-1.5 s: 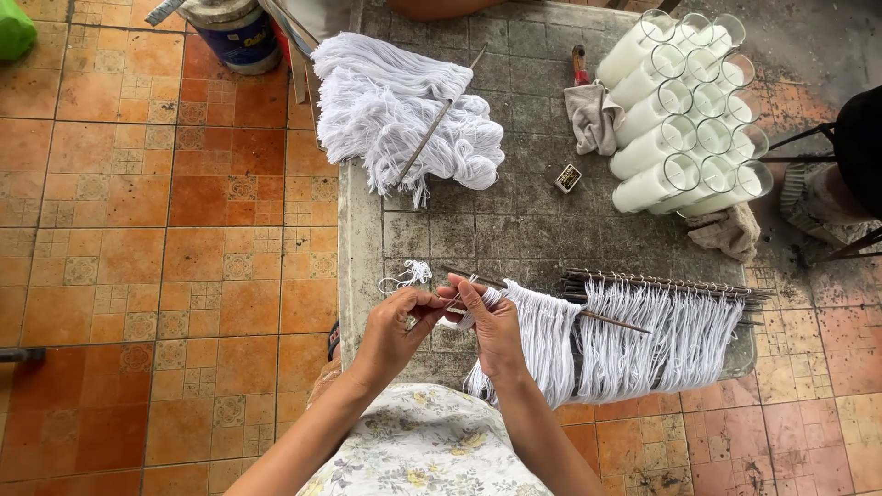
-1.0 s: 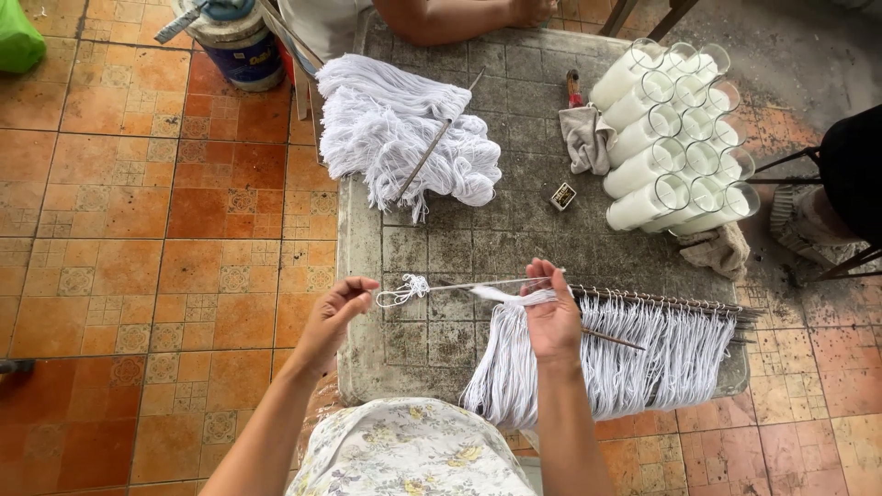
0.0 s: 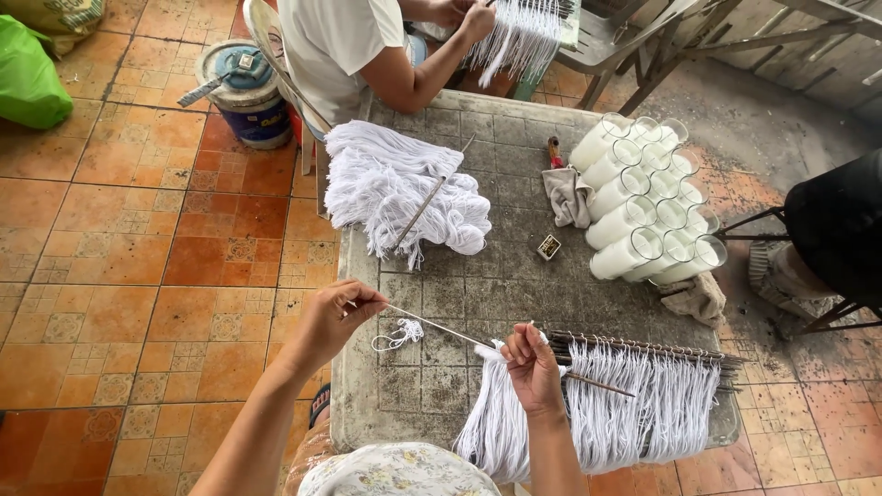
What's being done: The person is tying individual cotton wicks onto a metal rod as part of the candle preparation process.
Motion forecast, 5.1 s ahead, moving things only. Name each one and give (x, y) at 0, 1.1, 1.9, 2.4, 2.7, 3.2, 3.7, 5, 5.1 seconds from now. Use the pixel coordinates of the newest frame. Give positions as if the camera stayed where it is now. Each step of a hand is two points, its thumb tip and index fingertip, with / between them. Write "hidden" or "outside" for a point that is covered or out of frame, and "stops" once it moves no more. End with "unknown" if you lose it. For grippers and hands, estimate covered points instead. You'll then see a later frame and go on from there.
small bundle of white cotton wicks: (507, 349) (450, 328) (292, 263) (294, 261) (372, 290) (440, 327) (461, 321) (444, 330) (444, 330)
left hand: (383, 309)/(386, 304) (418, 301)/(417, 301) (247, 249)/(259, 244) (248, 245)/(252, 232) (293, 373)/(296, 376) (411, 308)/(407, 309) (441, 325)/(437, 313) (428, 320)/(424, 323) (420, 312)/(419, 321)
right hand: (529, 329)/(516, 328) (418, 328)/(425, 320) (278, 266)/(284, 269) (290, 264)/(301, 255) (361, 271)/(364, 271) (416, 319)/(419, 316) (453, 314)/(452, 310) (443, 315)/(435, 336) (436, 313)/(442, 348)

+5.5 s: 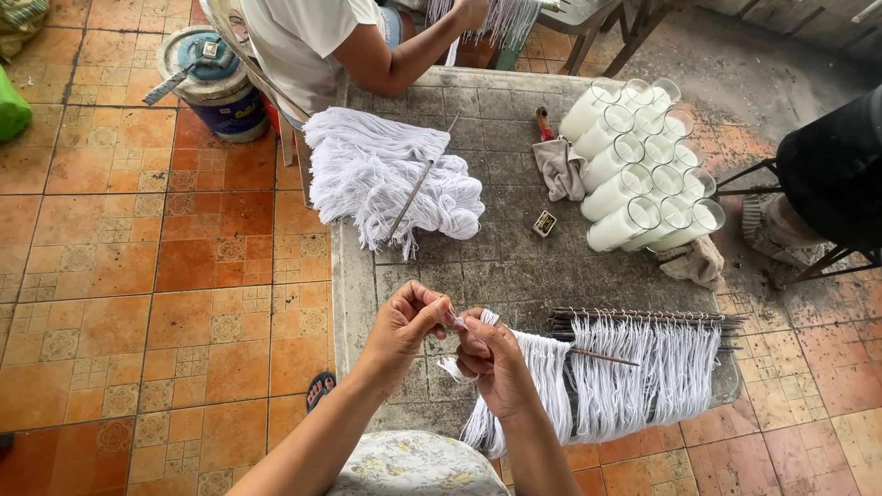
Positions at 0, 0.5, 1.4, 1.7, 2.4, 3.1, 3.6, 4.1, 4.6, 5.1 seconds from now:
small bundle of white cotton wicks: (477, 328) (480, 330) (467, 344) (475, 347) (482, 343) (479, 347) (492, 354) (500, 348) (460, 360) (473, 326)
left hand: (447, 302)/(438, 308) (440, 301)/(429, 298) (435, 310)/(440, 301) (428, 285)/(423, 276) (441, 335)/(448, 340) (454, 338)/(447, 321) (436, 324)/(441, 323) (425, 315)/(431, 318) (430, 319)/(428, 322) (437, 344)/(448, 296)
right hand: (470, 323)/(472, 324) (465, 327)/(483, 351) (449, 338)/(433, 334) (457, 332)/(450, 326) (462, 330)/(457, 326) (451, 333)/(452, 329) (462, 332)/(462, 329) (481, 342)/(501, 321) (437, 341)/(432, 333) (453, 324)/(454, 327)

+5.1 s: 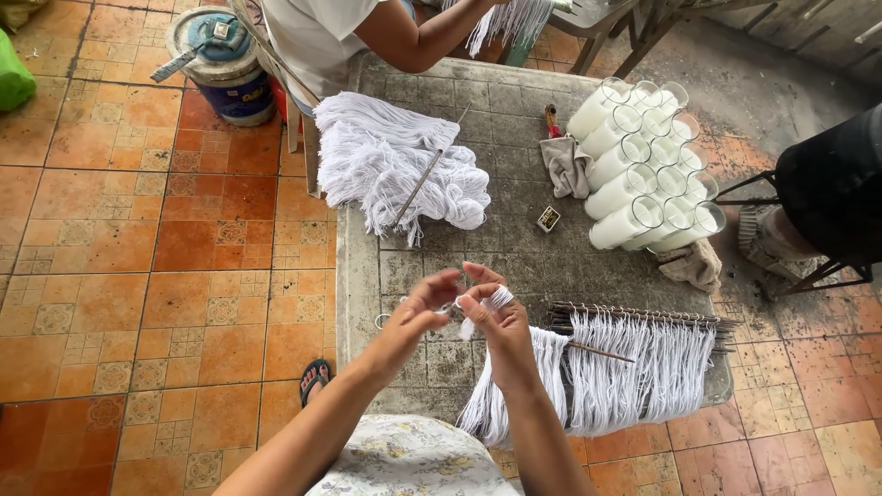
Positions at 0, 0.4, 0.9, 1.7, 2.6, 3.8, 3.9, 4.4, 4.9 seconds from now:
small bundle of white cotton wicks: (485, 303) (467, 320) (476, 313) (494, 328) (453, 343) (457, 324) (455, 325) (457, 336) (465, 341)
left hand: (449, 318)/(460, 274) (441, 295)/(449, 320) (437, 310)/(435, 339) (387, 318)/(376, 317) (422, 253)/(425, 249) (439, 295)/(435, 310) (441, 282)/(439, 300) (428, 190)/(441, 212) (422, 169)/(438, 188)
right hand: (466, 298)/(466, 303) (495, 295)/(486, 298) (511, 291)/(503, 279) (510, 301)/(488, 289) (449, 333)/(446, 333) (448, 309)/(445, 312) (447, 310)/(445, 312) (457, 319)/(455, 320) (471, 322)/(471, 325)

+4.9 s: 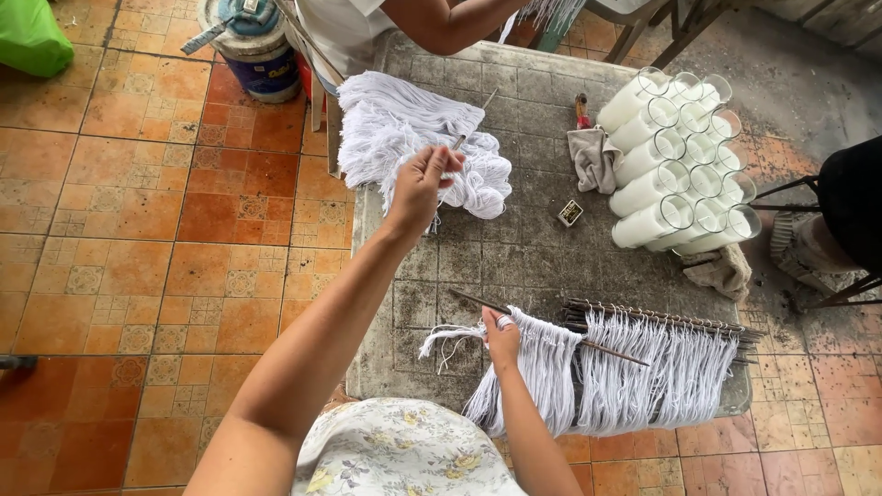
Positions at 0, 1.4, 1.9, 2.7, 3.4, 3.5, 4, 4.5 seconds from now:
small bundle of white cotton wicks: (475, 329) (457, 341) (436, 333) (441, 342) (462, 311) (464, 297) (460, 299) (459, 288)
left hand: (442, 149)/(458, 170) (401, 307)/(402, 303) (415, 282)/(409, 285) (410, 274)/(402, 275) (449, 284)/(447, 291) (456, 284)/(454, 290) (448, 284)/(445, 287) (431, 291)/(442, 280)
right hand: (483, 311)/(482, 313) (464, 322)/(456, 333) (423, 338)/(428, 339) (437, 331)/(432, 345) (462, 290)/(457, 282) (459, 284)/(457, 270) (452, 278)/(450, 275) (460, 269)/(459, 266)

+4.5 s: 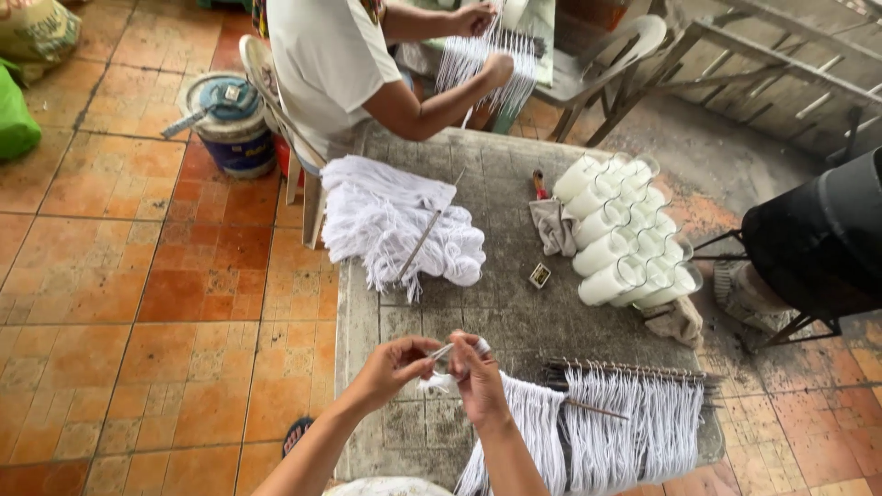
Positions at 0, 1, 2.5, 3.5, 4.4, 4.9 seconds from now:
small bundle of white cotton wicks: (458, 361) (491, 376) (520, 365) (498, 361) (445, 358) (442, 355)
left hand: (432, 366)/(441, 354) (346, 312)/(347, 309) (377, 347)/(389, 352) (419, 350)/(418, 346) (427, 334)/(426, 333) (382, 287)/(382, 287)
right hand: (457, 343)/(455, 341) (486, 356)/(490, 359) (514, 350)/(516, 352) (463, 366)/(466, 336) (409, 360)/(411, 356) (408, 361)/(412, 358)

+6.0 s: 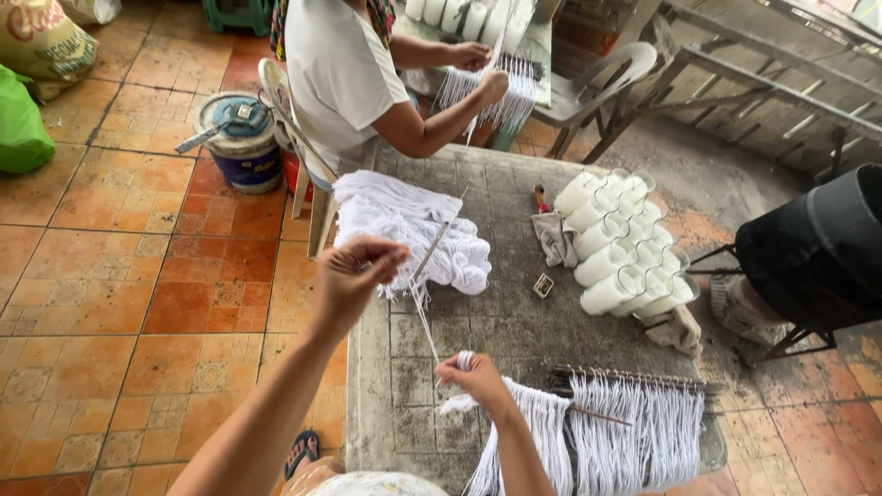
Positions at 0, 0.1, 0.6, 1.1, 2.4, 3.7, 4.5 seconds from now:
small bundle of white cotton wicks: (462, 379) (457, 383) (447, 398) (465, 354) (502, 344) (491, 375) (491, 373)
left hand: (400, 258)/(402, 258) (416, 272)/(420, 273) (442, 314)/(446, 316) (442, 338)/(442, 334) (474, 366)/(472, 373) (480, 356)/(475, 360) (464, 346)/(460, 356)
right hand: (436, 373)/(439, 377) (430, 382)/(432, 386) (420, 404)/(427, 416) (444, 355)/(446, 351) (488, 342)/(488, 341) (485, 354)/(490, 363) (486, 360)/(474, 361)

